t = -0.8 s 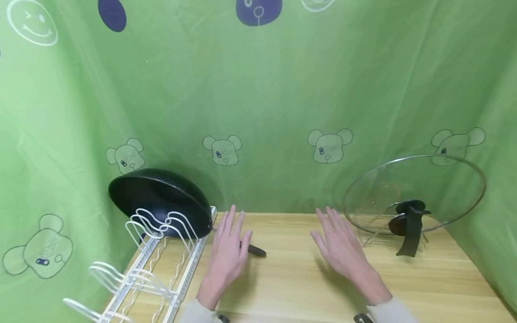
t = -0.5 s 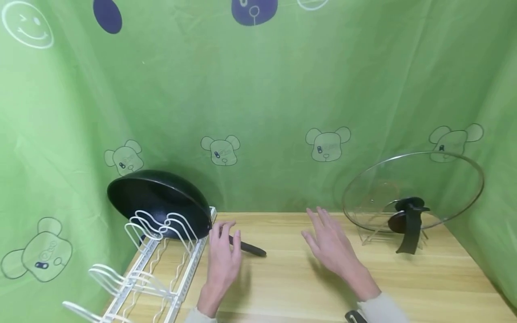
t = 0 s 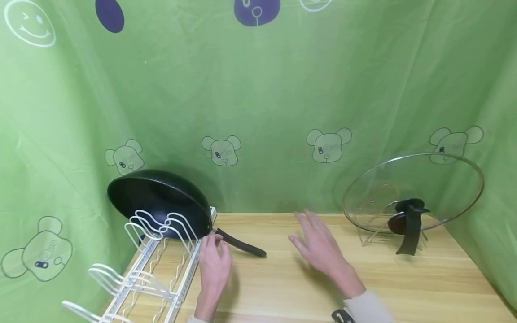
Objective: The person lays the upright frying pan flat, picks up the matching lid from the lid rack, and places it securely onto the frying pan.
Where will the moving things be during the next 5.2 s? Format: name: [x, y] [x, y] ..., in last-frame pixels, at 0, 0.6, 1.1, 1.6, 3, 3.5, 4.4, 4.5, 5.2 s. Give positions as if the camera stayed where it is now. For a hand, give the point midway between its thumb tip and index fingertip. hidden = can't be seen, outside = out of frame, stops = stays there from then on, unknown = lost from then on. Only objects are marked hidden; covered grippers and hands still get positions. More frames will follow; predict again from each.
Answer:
left hand: [237, 238] [234, 236] [234, 232] [235, 228] stops
right hand: [305, 223] [290, 231] [280, 236] [271, 243] [255, 253] stops

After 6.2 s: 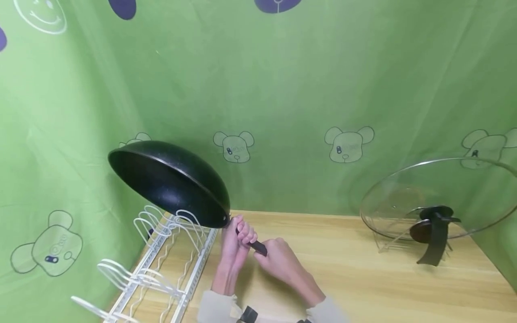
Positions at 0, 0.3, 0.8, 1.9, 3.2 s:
black frying pan: [170, 184] [179, 180] [195, 177] [225, 165] [266, 170]
left hand: [253, 221] [261, 222] [274, 225] [285, 232] [298, 241]
right hand: [274, 254] [280, 257] [291, 264] [291, 276] [288, 299]

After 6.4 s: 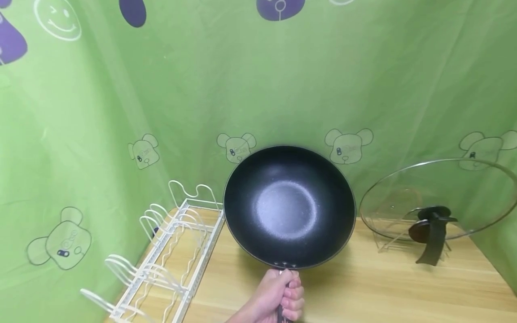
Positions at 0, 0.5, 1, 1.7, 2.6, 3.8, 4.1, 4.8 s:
black frying pan: [289, 207] [290, 209] [294, 213] [306, 223] [312, 242] [339, 247] [341, 252] [344, 258]
left hand: [306, 280] [301, 282] [298, 284] [291, 297] [280, 310] outside outside [261, 305]

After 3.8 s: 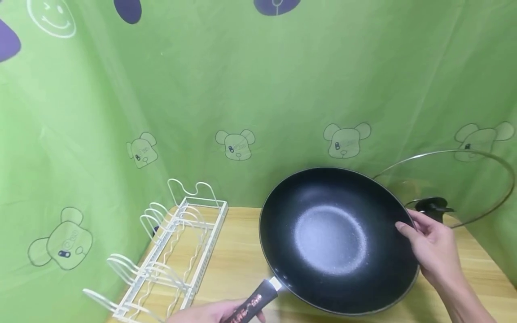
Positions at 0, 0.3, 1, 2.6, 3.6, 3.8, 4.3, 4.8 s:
black frying pan: [339, 241] [342, 246] [345, 252] [326, 263] [325, 260] [325, 260] [325, 258] [322, 256]
left hand: [269, 322] [264, 319] [264, 300] [244, 299] [245, 275] [245, 273] [248, 267] [247, 262]
right hand: [409, 214] [413, 222] [420, 239] unknown

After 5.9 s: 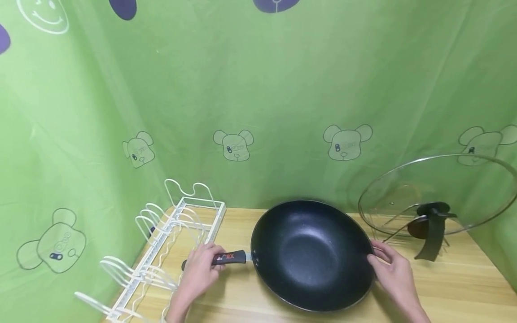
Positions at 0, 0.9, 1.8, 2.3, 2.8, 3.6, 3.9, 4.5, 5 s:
left hand: [238, 260] [240, 262] [240, 260] [270, 248] [340, 254] [403, 238] [412, 233] stops
right hand: [380, 244] [378, 243] [378, 244] [396, 241] [436, 239] [453, 239] [449, 232] [444, 232] [442, 234]

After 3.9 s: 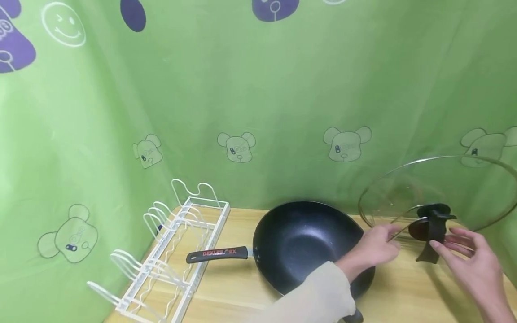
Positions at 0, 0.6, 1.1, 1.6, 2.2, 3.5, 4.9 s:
glass lid with black handle: [439, 198] [439, 198] [439, 198] [439, 198] [439, 198] [440, 197] [484, 162]
right hand: [451, 234] [445, 234] [444, 236] [442, 235] [438, 231] [438, 231] [478, 208]

